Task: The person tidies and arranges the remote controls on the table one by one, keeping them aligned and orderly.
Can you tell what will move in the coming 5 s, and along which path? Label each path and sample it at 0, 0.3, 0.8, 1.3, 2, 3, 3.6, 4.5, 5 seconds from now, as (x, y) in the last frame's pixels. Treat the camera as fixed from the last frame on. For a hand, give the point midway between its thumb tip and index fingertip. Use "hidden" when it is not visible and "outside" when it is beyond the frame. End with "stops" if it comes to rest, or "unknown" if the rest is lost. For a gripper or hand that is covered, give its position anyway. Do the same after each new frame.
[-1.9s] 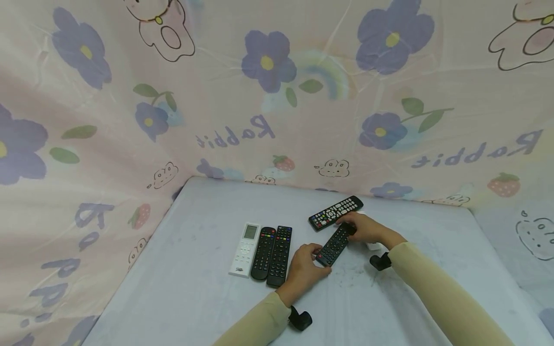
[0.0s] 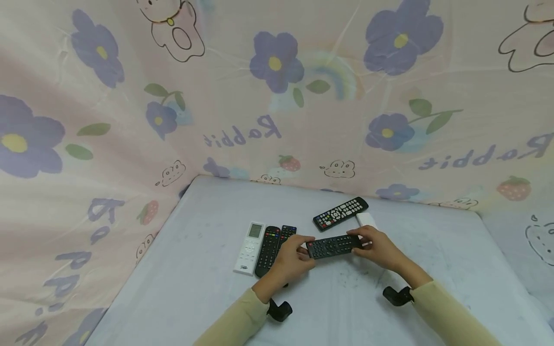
black remote with small dark buttons: (333, 247) (329, 246) (324, 250) (323, 249) (319, 250) (310, 249) (302, 256) stops
left hand: (318, 253) (309, 246) (302, 243) (301, 236) (300, 230) (308, 227) (304, 236) (304, 228) (318, 219)
right hand: (354, 244) (351, 250) (348, 260) (345, 263) (333, 266) (313, 268) (305, 274) (309, 264) (331, 233)

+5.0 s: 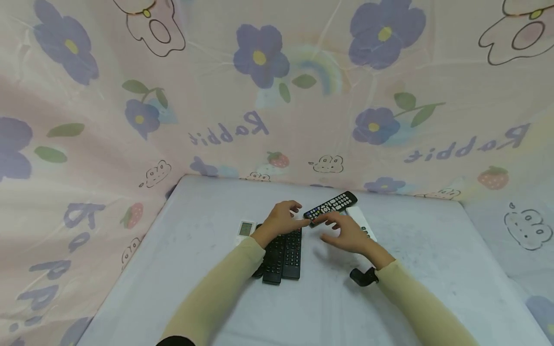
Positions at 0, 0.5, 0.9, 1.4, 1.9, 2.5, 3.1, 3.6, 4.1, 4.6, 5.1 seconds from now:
black remote with white buttons: (331, 208) (328, 208) (329, 208) (329, 208) (329, 208) (329, 206) (330, 205) (332, 207) (332, 208) (331, 213) (328, 223)
left hand: (308, 215) (313, 214) (315, 219) (314, 218) (313, 220) (314, 217) (313, 214) (310, 214) (305, 207) stops
right hand: (321, 229) (337, 199) (345, 196) (349, 197) (349, 197) (351, 197) (354, 196) (357, 203) (360, 209) (355, 223) (341, 241)

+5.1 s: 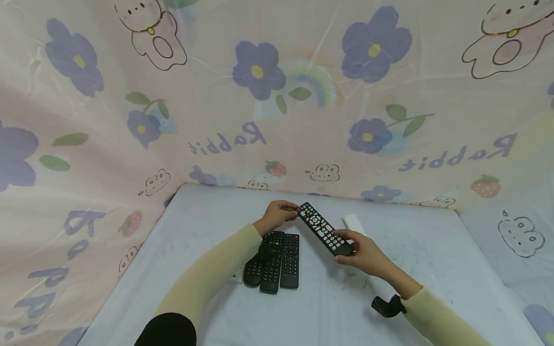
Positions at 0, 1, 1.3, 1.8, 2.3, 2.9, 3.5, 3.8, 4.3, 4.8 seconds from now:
black remote with white buttons: (325, 230) (311, 251) (309, 254) stops
left hand: (300, 212) (307, 223) (307, 226) (307, 228) (306, 229) (325, 213) (351, 219) (351, 222) (350, 221) (348, 218)
right hand: (337, 247) (313, 278) (310, 281) (310, 283) (310, 284) (341, 265) (372, 248) (372, 248) (370, 249) (373, 243)

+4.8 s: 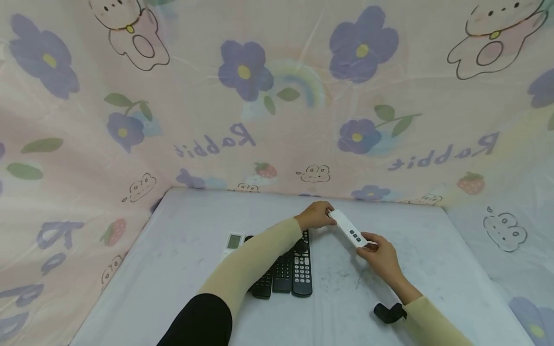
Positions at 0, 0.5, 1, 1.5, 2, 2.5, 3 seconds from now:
slim white remote with three dark buttons: (348, 228) (346, 225) (344, 228) (341, 237) (335, 246) (328, 251) (322, 254)
left hand: (339, 218) (334, 219) (330, 230) (332, 249) (334, 262) (331, 266) (325, 269)
right hand: (364, 243) (368, 235) (366, 230) (359, 226) (344, 230) (333, 235) (327, 238)

